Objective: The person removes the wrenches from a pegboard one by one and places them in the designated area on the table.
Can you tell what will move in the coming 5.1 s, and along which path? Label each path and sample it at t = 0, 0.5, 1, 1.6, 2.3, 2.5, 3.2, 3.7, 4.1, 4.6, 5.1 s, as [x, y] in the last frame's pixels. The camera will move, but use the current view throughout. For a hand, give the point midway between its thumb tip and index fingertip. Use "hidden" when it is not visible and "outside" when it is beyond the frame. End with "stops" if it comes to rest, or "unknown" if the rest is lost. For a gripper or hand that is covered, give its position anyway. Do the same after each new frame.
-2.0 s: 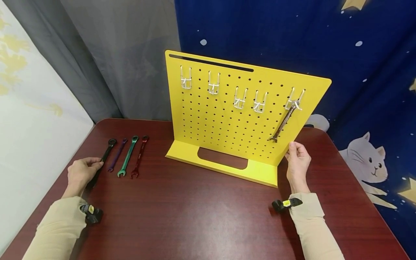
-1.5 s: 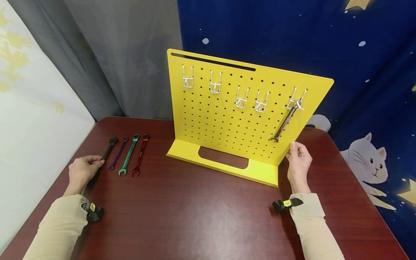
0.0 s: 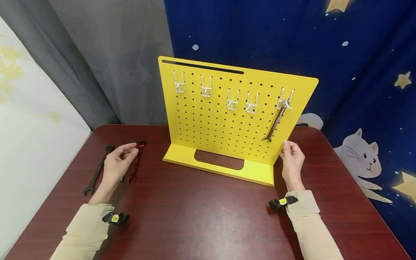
left hand: [132, 147] [155, 147] [171, 148] [189, 150] [209, 149] [214, 149] [228, 148] [238, 147] [244, 144] [249, 141] [252, 139]

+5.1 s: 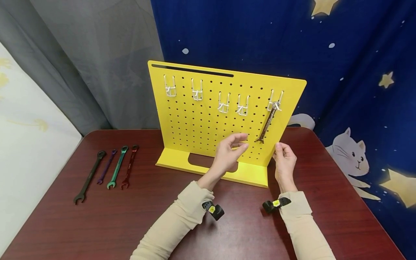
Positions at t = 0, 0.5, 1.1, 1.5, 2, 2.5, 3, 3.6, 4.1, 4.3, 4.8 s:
silver combination wrench: [268, 123] [268, 123] [268, 123] [268, 123] [269, 123] [271, 125] [271, 126] [271, 127] [271, 131] [271, 133] [273, 135]
left hand: [244, 141] [248, 139] [255, 134] [257, 132] [261, 133] [265, 134] [267, 135] [266, 134] [267, 138] [267, 139] [269, 142]

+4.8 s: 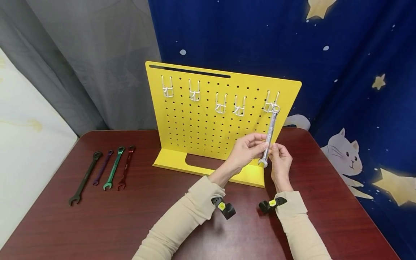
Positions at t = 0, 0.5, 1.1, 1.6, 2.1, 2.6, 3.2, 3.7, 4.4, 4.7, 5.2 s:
silver combination wrench: [270, 135] [271, 136] [256, 140] [243, 144] [232, 147] [220, 149] [209, 150] [201, 151] [187, 154] [182, 156] [174, 158]
left hand: [265, 142] [267, 144] [253, 149] [241, 152] [230, 155] [217, 156] [207, 157] [198, 158] [185, 161] [179, 163] [170, 164]

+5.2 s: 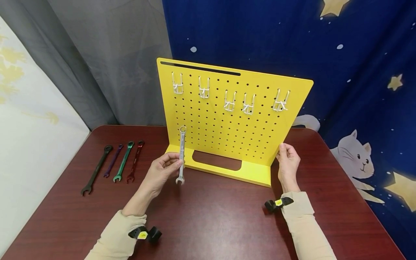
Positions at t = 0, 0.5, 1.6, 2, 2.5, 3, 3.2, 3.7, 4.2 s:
silver combination wrench: [182, 155] [172, 157] [149, 159] [142, 160] [132, 160] [124, 160] [121, 160] [112, 160] [103, 161]
left hand: [178, 160] [168, 162] [146, 163] [138, 163] [128, 164] [120, 163] [117, 164] [107, 163] [98, 165]

